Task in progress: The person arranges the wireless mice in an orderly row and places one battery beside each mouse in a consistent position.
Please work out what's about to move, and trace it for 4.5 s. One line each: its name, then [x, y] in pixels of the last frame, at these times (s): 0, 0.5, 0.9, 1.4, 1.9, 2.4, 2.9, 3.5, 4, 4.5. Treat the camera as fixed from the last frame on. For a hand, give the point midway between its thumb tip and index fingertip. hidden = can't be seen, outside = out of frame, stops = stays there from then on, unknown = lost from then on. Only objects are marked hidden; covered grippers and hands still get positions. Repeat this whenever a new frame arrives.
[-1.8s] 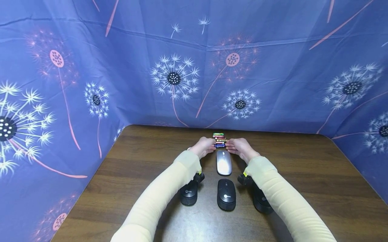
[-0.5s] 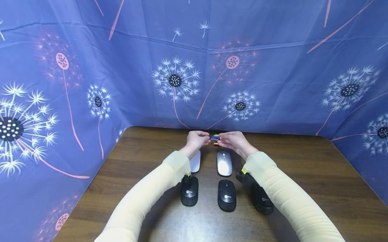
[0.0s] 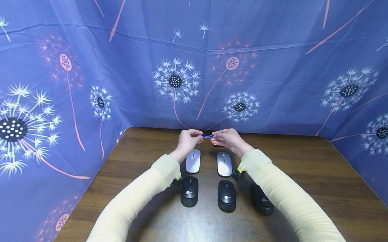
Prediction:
blue battery: [208, 136] [200, 137] [193, 141] [185, 149] [181, 158] stops
left hand: [206, 136] [199, 138] [192, 143] [186, 154] [183, 164] [181, 165] [182, 164] [182, 165] [181, 166] [183, 162]
right hand: [217, 135] [209, 136] [200, 139] [190, 145] [185, 154] [183, 155] [184, 156] [184, 156] [185, 155] [191, 152]

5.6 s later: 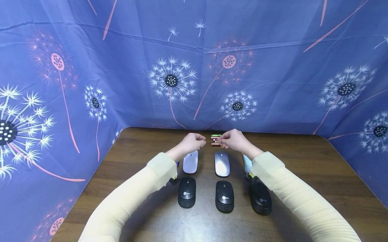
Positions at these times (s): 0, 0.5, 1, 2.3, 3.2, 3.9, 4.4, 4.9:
bright red battery: [216, 145] [216, 145] [216, 145] [216, 145] [215, 142] [213, 137] [213, 139] [212, 147]
left hand: [209, 142] [212, 139] [214, 140] [216, 143] [212, 140] [213, 136] [214, 141] [214, 151]
right hand: [223, 142] [231, 137] [231, 141] [229, 142] [226, 140] [225, 134] [221, 136] [216, 142]

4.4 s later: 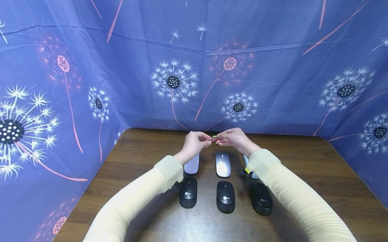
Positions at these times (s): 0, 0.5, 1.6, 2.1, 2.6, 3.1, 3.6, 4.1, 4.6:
bright red battery: [215, 140] [213, 147] [210, 160] [210, 163] stops
left hand: [215, 142] [215, 151] [212, 165] [211, 168] [211, 170] [211, 170] [212, 170] [215, 158] [218, 146]
right hand: [222, 136] [217, 143] [215, 156] [214, 158] [214, 159] [214, 159] [214, 158] [219, 150] [228, 144]

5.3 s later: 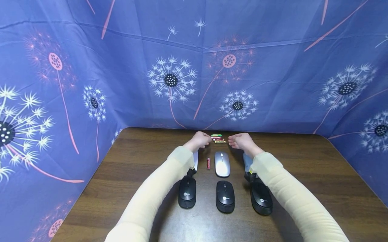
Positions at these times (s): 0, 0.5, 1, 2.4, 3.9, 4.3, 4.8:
gold battery: [220, 142] [220, 142] [220, 142] [220, 141] [236, 150] [240, 157] [240, 163]
left hand: [216, 140] [219, 141] [218, 142] [219, 140] [238, 153] [242, 161] [243, 168]
right hand: [234, 139] [233, 141] [232, 141] [232, 140] [243, 147] [244, 151] [244, 155]

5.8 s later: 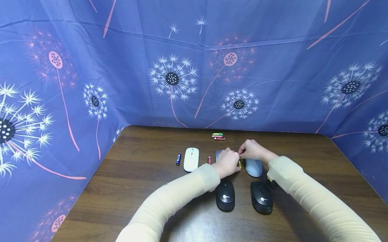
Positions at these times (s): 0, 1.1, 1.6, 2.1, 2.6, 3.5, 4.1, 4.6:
left hand: [243, 167] [244, 169] [242, 170] [234, 165] [222, 151] [215, 136] [217, 132] [217, 132]
right hand: [244, 158] [244, 159] [244, 156] [242, 150] [239, 143] [235, 134] [233, 134] [232, 134]

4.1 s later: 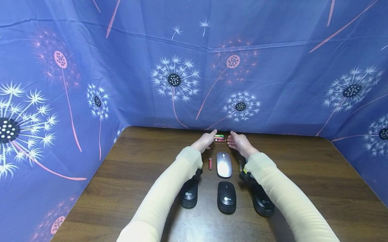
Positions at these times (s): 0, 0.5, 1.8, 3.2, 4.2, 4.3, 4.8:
dark red battery with white tip: [221, 141] [221, 141] [219, 139] [214, 138] [193, 150] [190, 152] [179, 168]
left hand: [218, 133] [219, 133] [216, 136] [211, 137] [189, 154] [188, 157] [177, 176]
right hand: [234, 135] [233, 136] [232, 136] [225, 137] [202, 147] [200, 150] [186, 164]

